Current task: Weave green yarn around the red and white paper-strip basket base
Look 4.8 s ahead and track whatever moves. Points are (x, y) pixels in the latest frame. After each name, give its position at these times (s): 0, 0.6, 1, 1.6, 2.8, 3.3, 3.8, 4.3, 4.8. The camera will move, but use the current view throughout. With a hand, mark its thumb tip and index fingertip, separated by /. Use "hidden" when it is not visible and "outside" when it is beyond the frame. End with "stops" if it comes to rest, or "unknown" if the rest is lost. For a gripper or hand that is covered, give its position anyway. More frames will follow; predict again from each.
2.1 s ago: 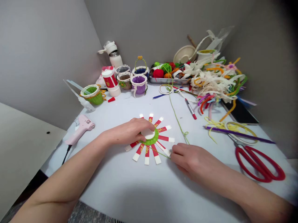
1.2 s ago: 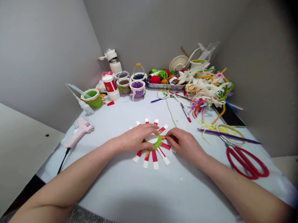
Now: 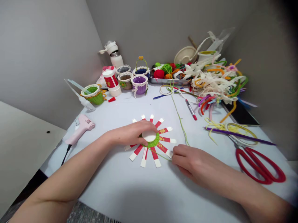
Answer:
green yarn: (181, 124) (179, 117) (180, 116) (181, 118) (182, 115) (182, 115) (183, 124) (184, 118) (181, 116)
left hand: (147, 142)/(158, 136) (148, 145)/(162, 143) (160, 149)/(161, 135) (147, 138)/(159, 136) (154, 146)/(162, 142) (149, 139)/(160, 131) (144, 137)/(157, 132) (144, 137)/(157, 133) (152, 145)/(162, 140)
right hand: (178, 161)/(179, 170) (174, 137)/(172, 141) (173, 137)/(171, 141) (176, 144)/(171, 148) (173, 137)/(172, 140) (174, 137)/(172, 140) (176, 158)/(177, 167) (178, 147)/(178, 154) (172, 137)/(170, 140)

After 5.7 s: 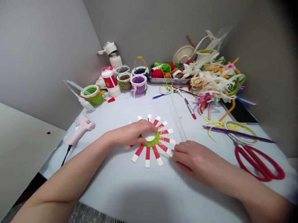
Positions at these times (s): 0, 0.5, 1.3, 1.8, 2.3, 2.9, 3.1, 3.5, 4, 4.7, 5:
green yarn: (180, 123) (183, 115) (179, 113) (181, 114) (181, 123) (180, 114) (179, 113) (181, 112) (180, 124) (178, 115) (178, 114)
left hand: (147, 141)/(157, 135) (147, 140)/(157, 136) (155, 143)/(159, 130) (143, 136)/(156, 136) (145, 137)/(155, 137) (147, 141)/(160, 142) (154, 147)/(161, 137) (149, 139)/(159, 132) (143, 136)/(155, 133) (149, 142)/(161, 143) (157, 150)/(162, 136)
right hand: (177, 157)/(180, 166) (179, 145)/(180, 151) (172, 132)/(171, 135) (176, 139)/(172, 143) (180, 159)/(181, 168) (173, 134)/(173, 138) (172, 134)/(172, 138) (174, 136)/(171, 139) (177, 159)/(179, 167) (172, 136)/(172, 140) (170, 135)/(170, 139)

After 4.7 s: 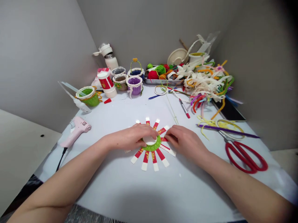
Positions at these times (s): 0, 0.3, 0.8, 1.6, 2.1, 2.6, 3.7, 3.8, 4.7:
green yarn: (174, 115) (173, 114) (175, 116) (176, 115) (172, 111) (169, 94) hidden hidden (184, 151)
left hand: (146, 141)/(158, 142) (154, 149)/(159, 135) (141, 138)/(154, 133) (142, 140)/(154, 136) (157, 147)/(159, 140) (158, 150)/(160, 142) stops
right hand: (168, 135)/(168, 139) (166, 135)/(166, 138) (171, 143)/(169, 147) (171, 136)/(171, 140) (169, 132)/(167, 135) (163, 38)/(166, 52) unknown

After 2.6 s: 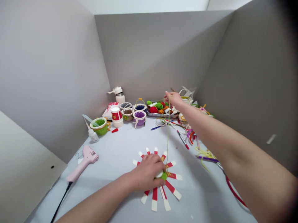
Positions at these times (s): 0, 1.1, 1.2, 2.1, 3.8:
green yarn: (169, 127) hidden hidden (190, 186) (174, 147)

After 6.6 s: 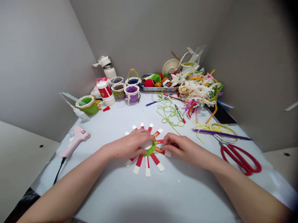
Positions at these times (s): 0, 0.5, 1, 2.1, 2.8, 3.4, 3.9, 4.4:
red and white paper-strip basket base: (148, 148) (146, 148) (143, 144) (144, 145) (144, 144) (141, 143) (141, 143) (145, 145)
left hand: (147, 151)/(156, 145) (143, 149)/(153, 145) (140, 144)/(149, 147) (143, 148)/(149, 147) (144, 149)/(150, 142) (135, 144)/(148, 143) (135, 144)/(149, 145) (147, 150)/(152, 145)
right hand: (166, 146)/(166, 149) (167, 142)/(166, 146) (166, 148)/(162, 154) (165, 137)/(165, 142) (163, 140)/(162, 144) (165, 156)/(163, 163) (168, 150)/(169, 156) (166, 141)/(165, 145)

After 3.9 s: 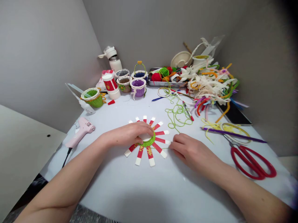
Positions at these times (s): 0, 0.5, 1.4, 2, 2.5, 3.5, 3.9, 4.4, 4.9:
red and white paper-strip basket base: (146, 139) (150, 141) (145, 138) (146, 140) (150, 142) (145, 138) (146, 139) (151, 144) (149, 138)
left hand: (140, 139)/(154, 141) (152, 146)/(157, 141) (139, 139)/(151, 135) (141, 141)/(153, 138) (149, 146)/(156, 139) (138, 138)/(150, 136) (137, 139)/(151, 137) (151, 148)/(157, 142) (144, 139)/(154, 136)
right hand: (174, 147)/(174, 153) (171, 138)/(170, 142) (172, 152)/(170, 160) (173, 146)/(172, 151) (172, 138)/(170, 142) (176, 155)/(175, 165) (176, 148)/(175, 157) (171, 137)/(169, 140) (172, 137)/(169, 141)

